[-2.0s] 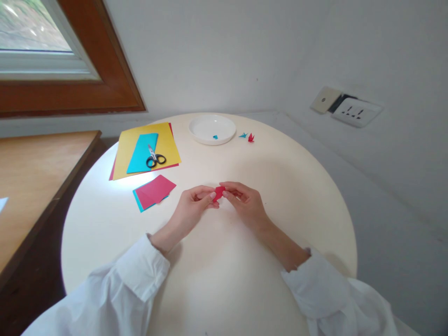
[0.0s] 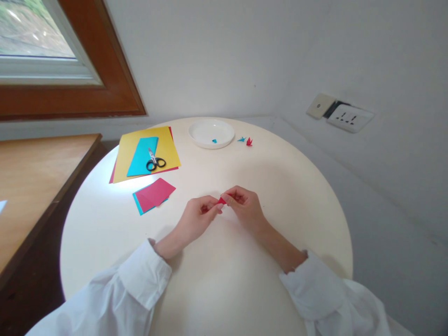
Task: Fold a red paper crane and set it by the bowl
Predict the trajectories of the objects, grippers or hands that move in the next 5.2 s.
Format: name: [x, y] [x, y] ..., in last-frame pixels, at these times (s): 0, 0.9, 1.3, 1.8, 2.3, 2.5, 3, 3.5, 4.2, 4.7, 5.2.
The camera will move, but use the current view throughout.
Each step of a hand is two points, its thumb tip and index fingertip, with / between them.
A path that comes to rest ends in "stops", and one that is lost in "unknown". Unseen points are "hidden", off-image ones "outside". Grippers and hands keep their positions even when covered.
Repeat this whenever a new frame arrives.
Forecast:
left hand: [226, 204]/[222, 214] [221, 199]/[221, 203] [217, 195]/[214, 201] [215, 195]/[212, 198] [215, 195]/[212, 197] [216, 196]/[212, 197] [215, 196]/[212, 197] [217, 198]/[214, 194] [219, 201]/[219, 195] [217, 201]/[217, 197] [218, 200]/[216, 201]
right hand: [223, 196]/[224, 202] [220, 200]/[224, 206] [219, 200]/[219, 205] [217, 204]/[217, 200] stops

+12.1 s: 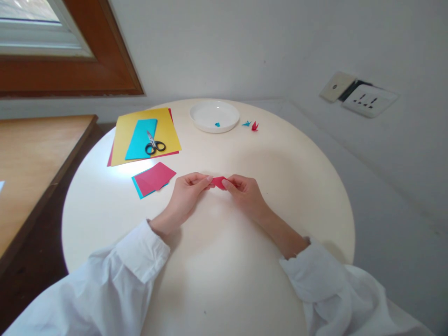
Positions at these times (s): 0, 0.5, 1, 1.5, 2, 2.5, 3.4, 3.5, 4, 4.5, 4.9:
left hand: [216, 178]/[213, 181] [220, 183]/[213, 178] [217, 182]/[217, 181] [221, 185]/[220, 179] [223, 183]/[218, 181] [221, 182]/[218, 181] [219, 186]/[217, 186] [218, 186]/[216, 186] [218, 186]/[214, 187] [220, 184]/[205, 175] [221, 186]/[222, 183]
right hand: [222, 181]/[222, 191] [220, 184]/[220, 177] [222, 184]/[223, 183] [221, 185]/[221, 182] [221, 185]/[221, 182] [220, 184]/[221, 184] [221, 184]/[222, 184] [221, 184]/[222, 184] [220, 184]/[222, 184] [222, 184]/[223, 185] [220, 187]/[221, 188]

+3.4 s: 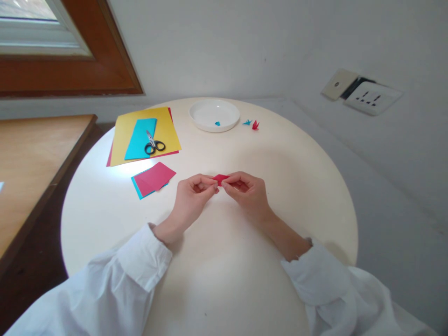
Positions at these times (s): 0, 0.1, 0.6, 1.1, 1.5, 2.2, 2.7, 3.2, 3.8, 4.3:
left hand: [221, 187]/[218, 187] [220, 187]/[218, 187] [220, 187]/[216, 188] [222, 185]/[207, 176] [223, 187]/[224, 183] [222, 184]/[222, 186] [223, 186]/[222, 183] [221, 186]/[219, 173] [220, 183]/[222, 179] [218, 185]/[216, 173]
right hand: [222, 185]/[224, 185] [222, 185]/[224, 185] [222, 185]/[224, 185] [224, 185]/[225, 186] [222, 188]/[223, 189] [222, 185]/[230, 185] [219, 186]/[228, 179] [224, 183]/[232, 174] [219, 184]/[224, 175] [221, 185]/[222, 174]

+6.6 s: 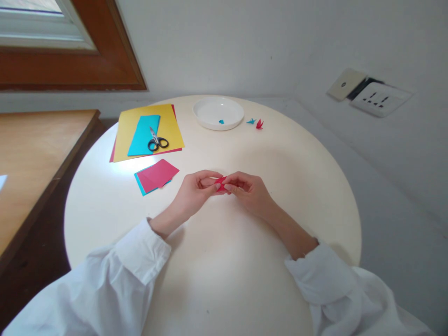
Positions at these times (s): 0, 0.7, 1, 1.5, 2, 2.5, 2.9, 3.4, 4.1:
left hand: [231, 182]/[226, 180] [232, 187]/[225, 181] [232, 185]/[224, 180] [229, 183]/[221, 179] [228, 182]/[217, 176] [229, 182]/[219, 178] [228, 185]/[222, 182] [230, 184]/[223, 177] [227, 181]/[222, 189]
right hand: [224, 187]/[222, 186] [224, 185]/[222, 187] [223, 185]/[223, 185] [220, 183]/[228, 178] [221, 182]/[226, 183] [218, 185]/[221, 184] [221, 184]/[225, 187] [225, 179]/[228, 186] [224, 179]/[227, 183]

